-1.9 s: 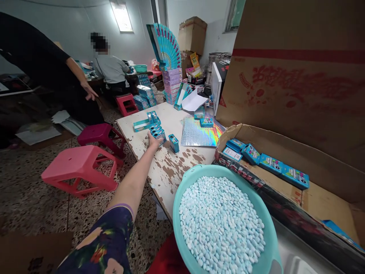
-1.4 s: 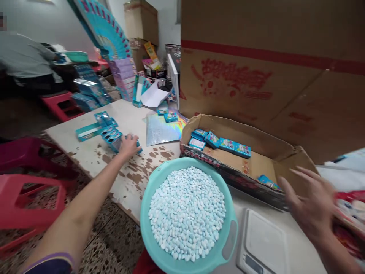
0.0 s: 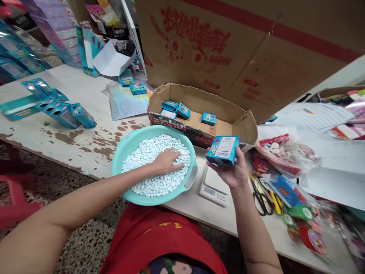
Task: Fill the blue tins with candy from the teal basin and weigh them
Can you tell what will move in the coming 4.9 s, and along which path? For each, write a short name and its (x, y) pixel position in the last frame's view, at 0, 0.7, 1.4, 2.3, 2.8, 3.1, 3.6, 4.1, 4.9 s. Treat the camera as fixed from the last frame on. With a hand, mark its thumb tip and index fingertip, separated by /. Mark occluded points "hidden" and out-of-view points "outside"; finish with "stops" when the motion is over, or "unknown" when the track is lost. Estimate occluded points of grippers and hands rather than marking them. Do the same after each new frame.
blue candy tin: (223, 150) (250, 171) (181, 163) (178, 161) (178, 158) (178, 158) (189, 154) (185, 158) (174, 155)
left hand: (183, 165)/(180, 157) (165, 149)/(163, 151) (160, 128)/(160, 137) (172, 130)/(169, 138) (174, 128)/(170, 136) (178, 129)/(174, 136) (174, 150)/(172, 147) (168, 143)/(165, 146) (168, 126)/(161, 123)
right hand: (238, 146)/(219, 143) (248, 178)/(259, 174) (174, 166)/(181, 156) (169, 162)/(176, 153) (169, 161)/(177, 151) (168, 161)/(176, 151) (182, 157)/(190, 148) (180, 161)/(187, 152) (166, 159)/(173, 150)

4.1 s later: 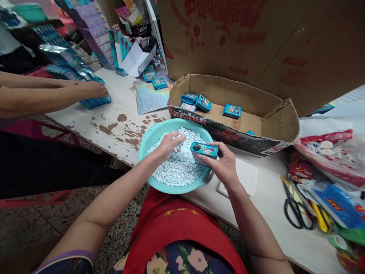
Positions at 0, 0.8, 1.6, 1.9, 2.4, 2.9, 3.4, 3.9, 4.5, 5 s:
blue candy tin: (204, 152) (192, 149) (190, 148) (192, 148) (200, 150) (227, 154) (255, 171) (253, 171) (254, 172) (215, 155)
left hand: (187, 136)/(184, 139) (187, 119)/(180, 116) (191, 120)/(184, 121) (189, 119)/(182, 120) (180, 122)/(177, 121) (181, 158)/(176, 154) (182, 138)/(178, 140) (179, 130)/(178, 137) (190, 154)/(188, 154) (181, 117)/(180, 135)
right hand: (198, 155)/(206, 146) (185, 152)/(191, 143) (183, 151)/(190, 143) (183, 150)/(191, 141) (192, 154)/(201, 144) (226, 158)/(235, 149) (253, 172)/(264, 170) (295, 188)/(298, 189) (264, 179)/(273, 173) (212, 162)/(218, 153)

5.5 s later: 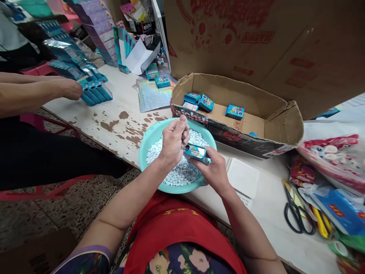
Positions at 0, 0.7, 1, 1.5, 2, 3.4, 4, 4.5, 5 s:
blue candy tin: (196, 153) (257, 175) (256, 175) (256, 175) (256, 175) (208, 146) (190, 123) (148, 116) (124, 112)
blue candy tin: (235, 112) (235, 112) (235, 112) (235, 112) (235, 112) (235, 112) (235, 112) (231, 110) (231, 102)
left hand: (188, 112)/(185, 130) (183, 161)/(182, 154) (180, 165)/(181, 158) (177, 164)/(178, 161) (177, 164)/(177, 161) (201, 141)/(203, 136) (194, 127)/(187, 119) unknown
right hand: (190, 158)/(195, 152) (254, 176)/(265, 175) (295, 193)/(293, 188) (292, 196)/(285, 193) (276, 192)/(278, 186) (211, 151)/(209, 140) (220, 127)/(227, 110) (233, 117)/(233, 105) (225, 110)/(230, 96)

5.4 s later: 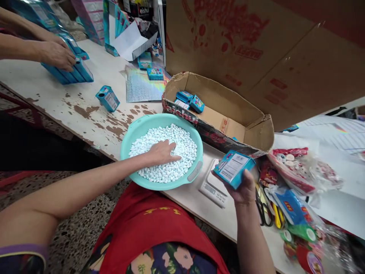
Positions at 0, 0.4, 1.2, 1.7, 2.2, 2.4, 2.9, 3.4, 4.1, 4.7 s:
blue candy tin: (233, 169) (226, 177) (246, 169) (189, 153) (179, 148) (180, 147) (178, 149) (179, 150) (185, 149) (200, 155)
left hand: (180, 157)/(173, 148) (179, 151)/(174, 148) (165, 131)/(167, 133) (165, 114)/(165, 122) (180, 115)/(173, 121) (180, 111)/(175, 120) (176, 112)/(172, 122) (179, 113)/(176, 122) (185, 124)/(183, 132) (184, 156)/(182, 153)
right hand: (240, 168)/(227, 157) (226, 185)/(225, 173) (249, 176)/(260, 169) (184, 153)/(188, 136) (173, 147)/(181, 130) (172, 148)/(180, 130) (168, 148)/(181, 130) (169, 148)/(180, 133) (174, 148)/(184, 130) (191, 153)/(203, 139)

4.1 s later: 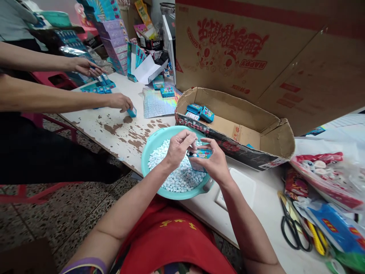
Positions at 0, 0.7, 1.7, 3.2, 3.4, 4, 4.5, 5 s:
blue candy tin: (200, 158) (216, 162) (196, 155) (199, 158) (199, 155) (224, 167) (250, 183) (248, 184)
left hand: (199, 135)/(197, 142) (198, 165)/(196, 161) (190, 124)/(185, 133) (205, 122)/(196, 134) (202, 122)/(193, 133) (189, 147)/(184, 145) (182, 169)/(180, 166) (182, 150)/(178, 151)
right hand: (189, 157)/(197, 140) (206, 161)/(217, 147) (186, 155)/(193, 135) (189, 156)/(199, 139) (190, 154)/(200, 138) (221, 166)/(237, 151) (249, 180)/(260, 174) (294, 216)/(301, 215)

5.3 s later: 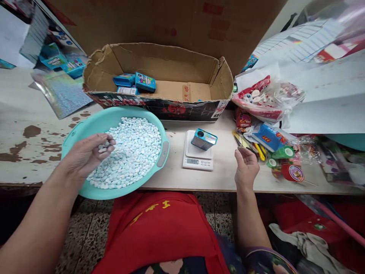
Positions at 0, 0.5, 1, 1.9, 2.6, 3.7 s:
blue candy tin: (204, 139) (195, 131) (149, 134) (166, 134) (206, 141) (202, 136)
left hand: (118, 137)/(116, 142) (125, 137)/(124, 137) (119, 132)/(133, 127) (107, 127)/(113, 122) (127, 160)/(127, 161) (131, 143)/(133, 140)
right hand: (237, 151)/(241, 148) (191, 137)/(196, 128) (140, 141)/(143, 131) (161, 140)/(167, 128) (228, 157)/(236, 153) (198, 140)/(205, 135)

